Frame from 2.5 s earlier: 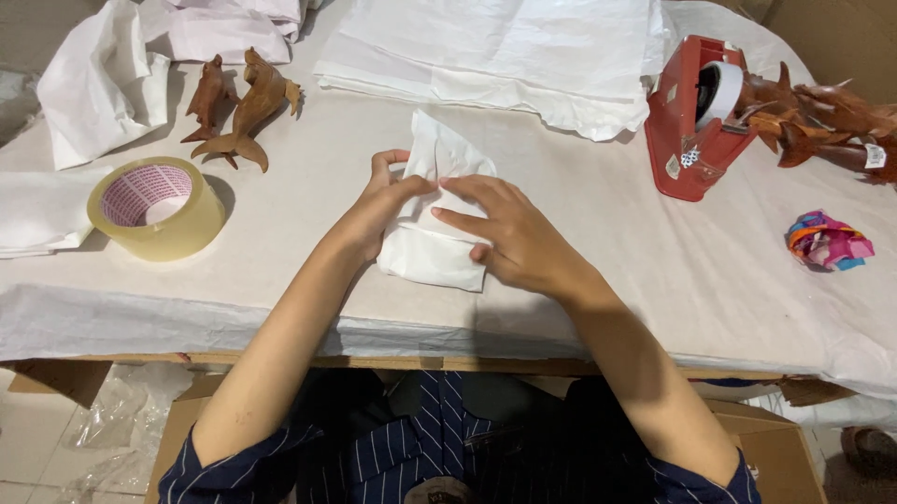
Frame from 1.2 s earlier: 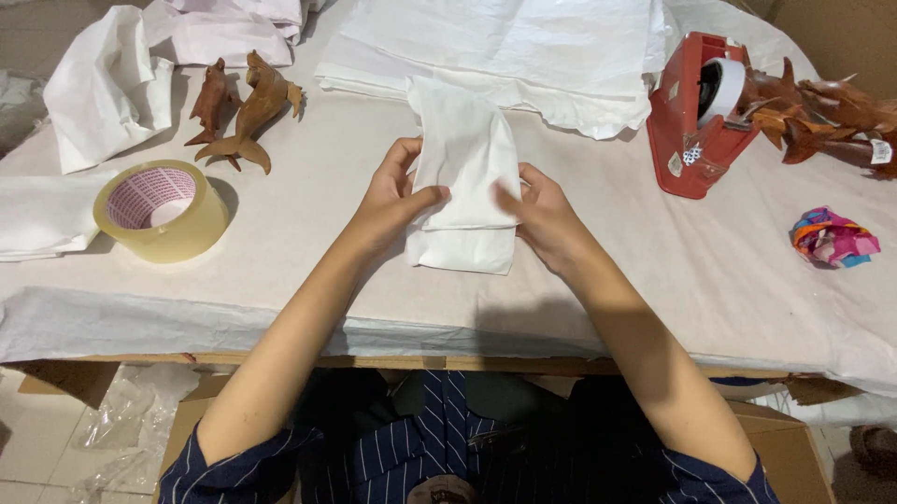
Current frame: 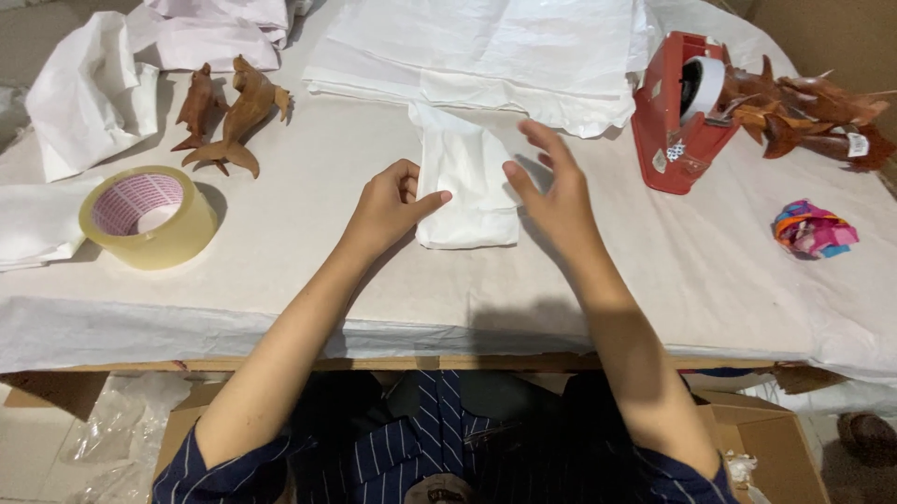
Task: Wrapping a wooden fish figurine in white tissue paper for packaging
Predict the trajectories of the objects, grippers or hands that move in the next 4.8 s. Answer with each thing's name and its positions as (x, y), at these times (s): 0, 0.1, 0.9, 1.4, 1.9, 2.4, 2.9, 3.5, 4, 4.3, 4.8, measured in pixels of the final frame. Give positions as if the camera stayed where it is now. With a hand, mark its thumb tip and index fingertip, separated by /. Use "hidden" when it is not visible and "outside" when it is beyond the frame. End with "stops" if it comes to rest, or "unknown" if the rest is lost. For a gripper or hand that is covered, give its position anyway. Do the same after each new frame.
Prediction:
strip of clear tape: hidden hidden hidden hidden hidden hidden hidden (707, 123) (706, 122) (696, 133) (691, 134)
left hand: (441, 200)/(427, 189) (443, 201)/(427, 187) (444, 202)/(464, 194) stops
right hand: (504, 165)/(524, 122) (480, 193)/(482, 149) (742, 80)/(774, 98) (697, 113)/(706, 107) (720, 114)/(717, 122) (736, 136)/(670, 155) (752, 117)/(681, 147) (714, 125)/(694, 137) (724, 120)/(703, 128) (712, 132)/(691, 143) (711, 131)/(686, 142)

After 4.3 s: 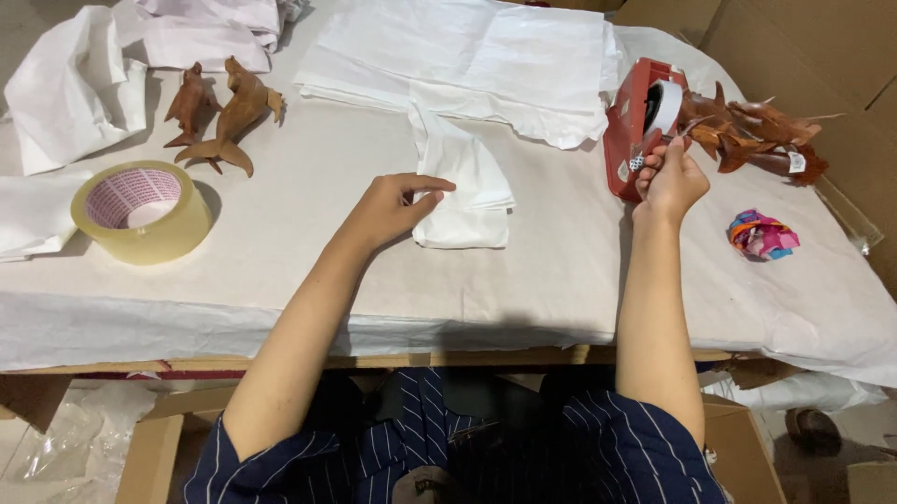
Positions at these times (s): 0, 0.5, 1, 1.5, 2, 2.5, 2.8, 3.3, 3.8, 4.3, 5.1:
strip of clear tape: (664, 141) (660, 142) (621, 141) (524, 177) (526, 170) (475, 193) (471, 192) (472, 195) (480, 199) (477, 201) (473, 203)
right hand: (678, 141)/(660, 150) (677, 140)/(655, 149) (641, 133)/(617, 138) (518, 178)/(527, 154) (519, 184)/(544, 142) (473, 206)/(467, 186) (468, 207)/(466, 179) (472, 193)/(484, 178) (485, 195)/(489, 191) (481, 199)/(486, 194) (471, 206)/(482, 203)

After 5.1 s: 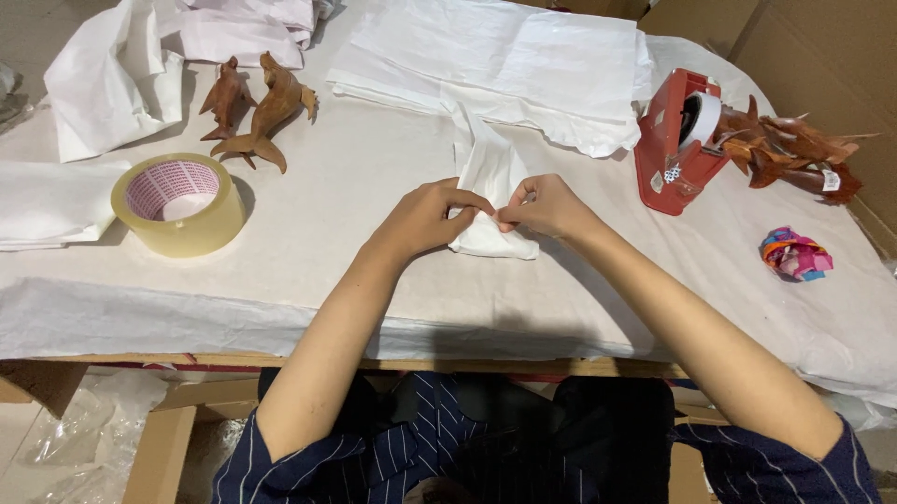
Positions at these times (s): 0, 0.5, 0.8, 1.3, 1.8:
white tissue-wrapped bundle: (492, 192) (482, 186) (492, 187) (490, 178) (492, 170)
left hand: (469, 215)/(491, 210) (465, 212)/(486, 203) (471, 208)/(492, 179) (465, 173)/(467, 134) (433, 141)/(439, 138)
right hand: (497, 218)/(508, 216) (503, 228)/(493, 206) (483, 262)/(489, 214) (497, 229)/(490, 196) (552, 178)/(534, 162)

